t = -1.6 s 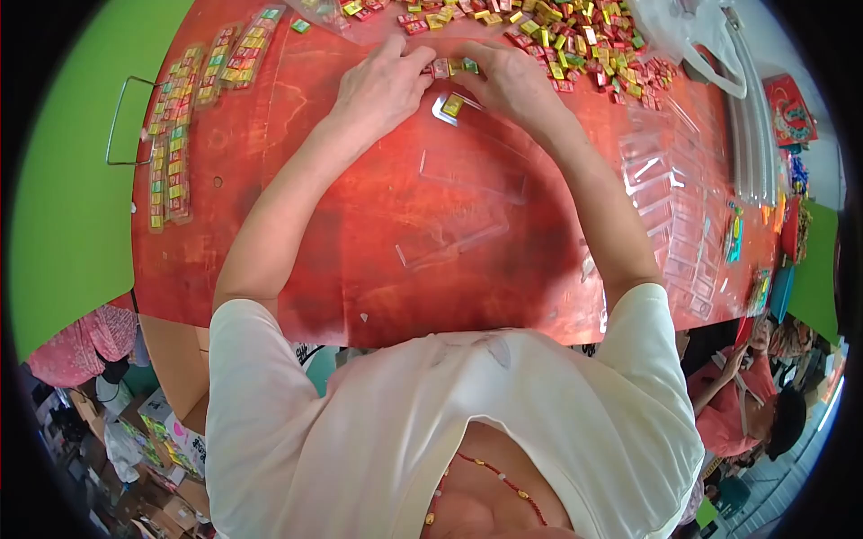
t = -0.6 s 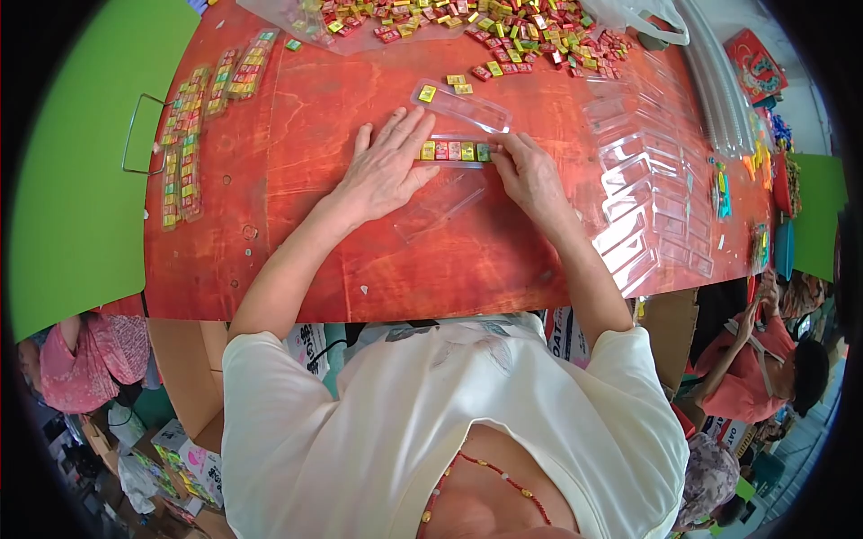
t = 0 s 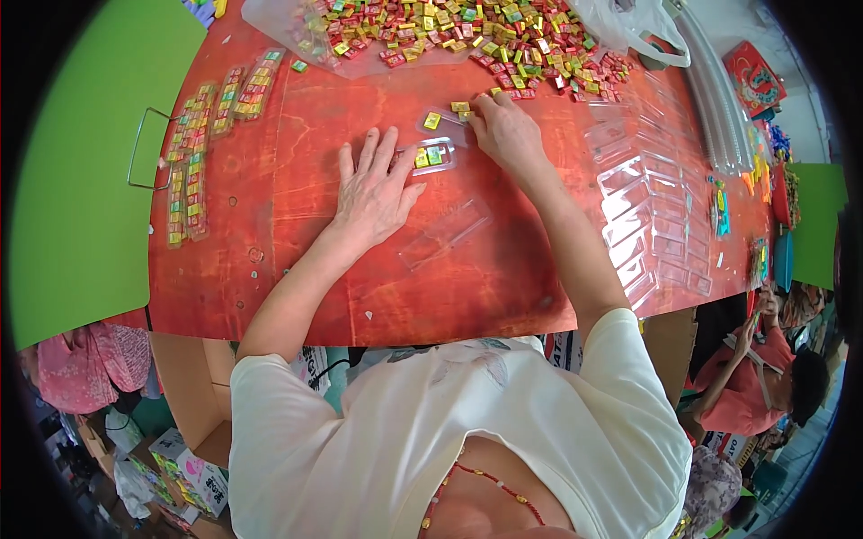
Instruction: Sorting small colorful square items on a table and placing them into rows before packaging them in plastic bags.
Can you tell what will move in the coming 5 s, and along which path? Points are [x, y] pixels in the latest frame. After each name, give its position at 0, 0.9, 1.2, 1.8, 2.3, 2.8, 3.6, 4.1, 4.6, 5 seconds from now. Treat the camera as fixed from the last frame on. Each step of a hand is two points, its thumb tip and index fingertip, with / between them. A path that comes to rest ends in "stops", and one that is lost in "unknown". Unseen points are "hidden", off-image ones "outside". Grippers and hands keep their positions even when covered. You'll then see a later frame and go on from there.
clear plastic tray: [421, 159] [400, 163] [403, 161] [409, 160] [371, 172] [268, 165] [253, 186] stops
clear plastic tray: [456, 129] [456, 129] [456, 129] [456, 129] [456, 129] [440, 129] [464, 132] [445, 97] stops
row of colorful square pieces: [426, 158] [400, 163] [405, 161] [414, 157] [374, 170] [269, 163] [253, 186] stops
left hand: [413, 183]/[412, 144] [350, 133]/[358, 115] [395, 183]/[386, 138] [409, 184]/[398, 139] [382, 183]/[368, 145] [280, 176]/[255, 154] [439, 134]/[441, 111] [430, 94]/[413, 89] [404, 101]/[395, 76] [389, 84]/[407, 71]
right hand: [475, 115]/[480, 109] [492, 97]/[507, 98] [442, 150]/[452, 140] [440, 139]/[445, 137] [397, 154]/[404, 151] [451, 155]/[450, 140] [476, 123]/[487, 118] [450, 100]/[463, 92] [452, 89]/[442, 73] [422, 65]/[406, 52]

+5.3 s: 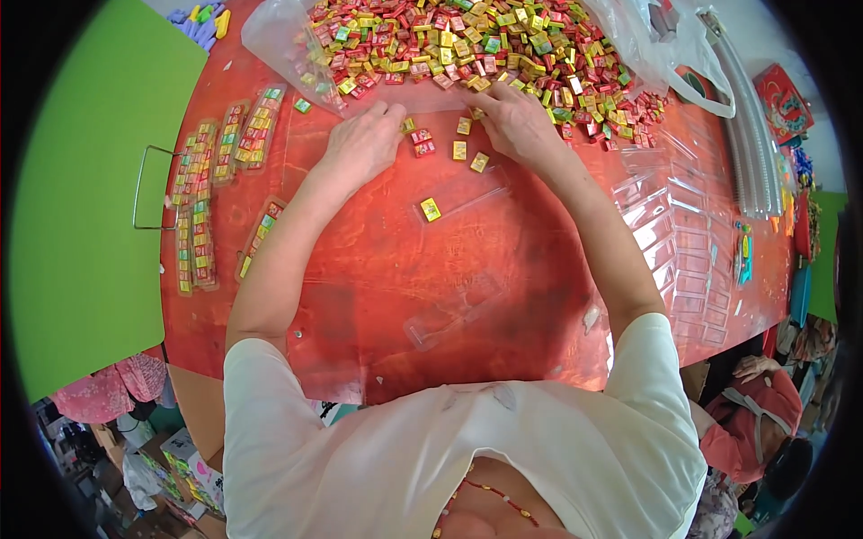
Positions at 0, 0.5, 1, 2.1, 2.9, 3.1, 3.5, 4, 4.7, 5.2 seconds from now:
left hand: [394, 134]/[391, 123] [399, 155]/[386, 138] [406, 160]/[404, 137] [437, 157]/[430, 116] [444, 160]/[435, 121] [444, 161]/[438, 128] [440, 151]/[434, 138] [431, 183]/[428, 163] [424, 201]/[423, 174] [426, 204]/[425, 178]
right hand: [480, 114]/[468, 101] [431, 151]/[435, 133] [440, 148]/[422, 122] [472, 152]/[480, 141] [486, 130]/[475, 111] [484, 140]/[467, 120] [483, 151]/[457, 124] [492, 179]/[494, 167] [496, 84]/[505, 78] [490, 60]/[496, 49]

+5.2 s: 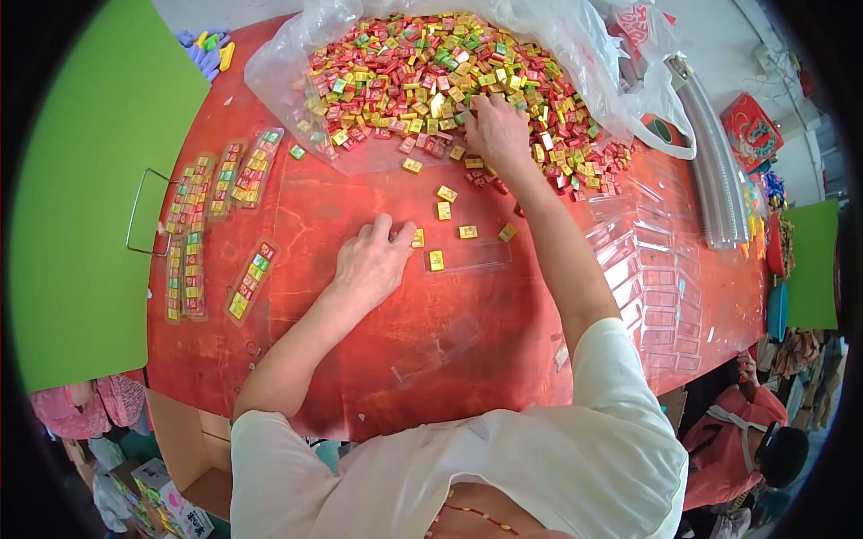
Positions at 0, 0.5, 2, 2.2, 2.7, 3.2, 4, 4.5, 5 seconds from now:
clear plastic tray: [468, 256] [468, 256] [468, 256] [468, 256] [468, 256] [468, 256] [463, 252] [459, 252] [424, 260]
row of colorful square pieces: hidden hidden [403, 221] [409, 220] [421, 218] [457, 224] [463, 246] [463, 246] [433, 250]
left hand: [406, 252]/[406, 227] [407, 236]/[402, 216] [380, 240]/[376, 216] [381, 244]/[375, 214] [402, 238]/[397, 205] [442, 238]/[443, 214] [444, 266]/[436, 215] [440, 268]/[420, 207] [409, 271]/[412, 245]
right hand: [470, 116]/[476, 105] [463, 149]/[468, 145] [437, 220]/[424, 199] [445, 212]/[439, 193] [442, 221]/[438, 208] [474, 229]/[466, 208] [493, 247]/[488, 227] [503, 241]/[498, 228] [477, 266]/[470, 252]

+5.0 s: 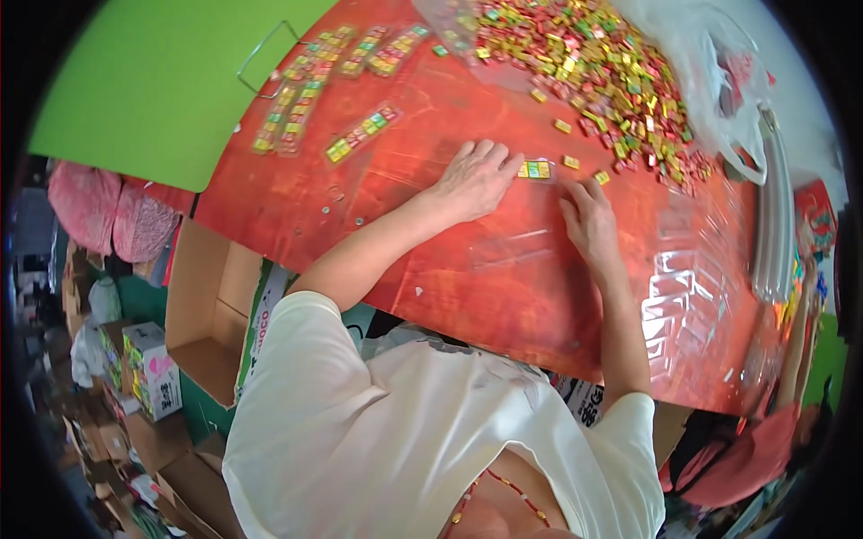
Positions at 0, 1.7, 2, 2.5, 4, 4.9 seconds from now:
clear plastic tray: [512, 247] [512, 247] [512, 247] [536, 203] hidden [542, 232]
left hand: [506, 181]/[517, 159] [571, 127]/[587, 117] [528, 146]/[549, 132] [494, 171]/[501, 151] [513, 170]/[515, 153] [502, 161]/[512, 133]
right hand: [566, 199]/[565, 184] [611, 152]/[620, 152] [580, 169]/[581, 156] [545, 201]/[553, 194] [549, 176]/[558, 172] [574, 171]/[582, 159]

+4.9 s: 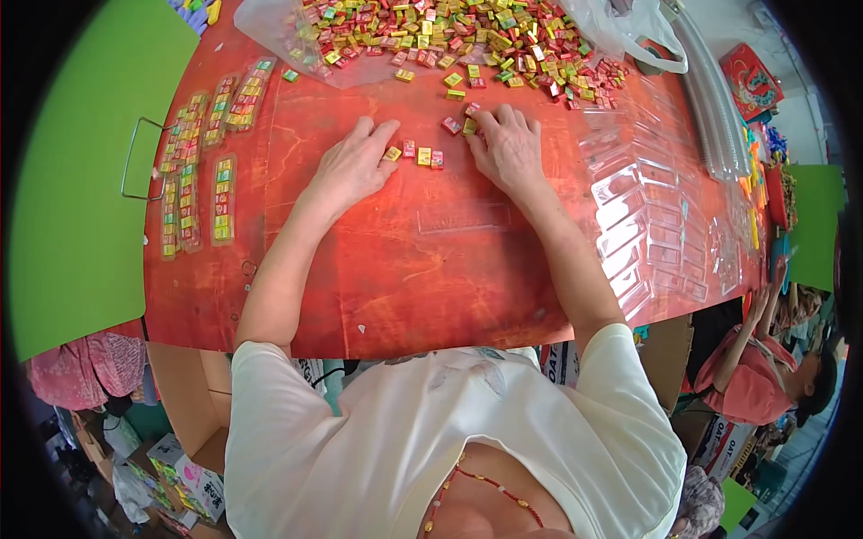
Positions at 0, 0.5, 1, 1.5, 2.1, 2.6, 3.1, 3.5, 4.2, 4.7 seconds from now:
row of red and yellow square pieces: [415, 154] [414, 155] [428, 159] [440, 156] [446, 153] [437, 150] [448, 153] [448, 154] [452, 153] [461, 165]
left hand: [391, 161]/[391, 127] [384, 162]/[384, 139] [417, 170]/[419, 139] [428, 164]/[426, 144] [440, 167]/[424, 135] [413, 170]/[414, 122] [425, 164]/[430, 139] [426, 162]/[430, 140] [425, 162]/[432, 139] [437, 176]/[442, 155]
right hand: [471, 137]/[475, 120] [467, 159]/[467, 147] [445, 171]/[443, 149] [477, 149]/[483, 134] [493, 161]/[499, 133] [477, 170]/[480, 148] [455, 165]/[464, 141] [479, 159]/[487, 135] [469, 173]/[479, 152] [475, 181]/[479, 160]

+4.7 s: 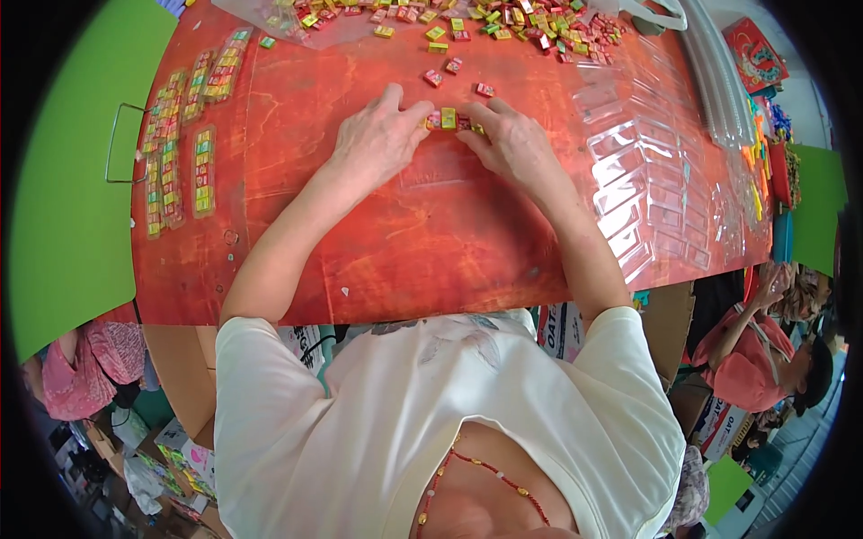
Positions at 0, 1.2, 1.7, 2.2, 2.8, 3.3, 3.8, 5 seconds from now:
clear plastic tray: [450, 182] [455, 169] [445, 165] [302, 142] [216, 135] hidden hidden hidden
clear plastic tray: hidden hidden hidden hidden hidden [615, 229] [570, 221] [458, 161]
clear plastic tray: hidden hidden hidden hidden hidden [624, 245] [574, 238] [479, 229]
row of red and yellow square pieces: [448, 120] [455, 168] [445, 164] [305, 138] [217, 128] hidden hidden hidden
left hand: [422, 132]/[427, 110] [423, 199]/[417, 145] [424, 192]/[422, 142] [312, 160]/[304, 136] [230, 153]/[206, 132] [201, 145]/[178, 121] [319, 147]/[313, 99] [386, 32]/outside
right hand: [463, 136]/[467, 115] [489, 167]/[492, 155] [480, 179]/[474, 163] [478, 185]/[474, 166] [531, 211]/[525, 192] [593, 248]/[619, 222] [557, 223]/[582, 189] [500, 44]/[515, 17]

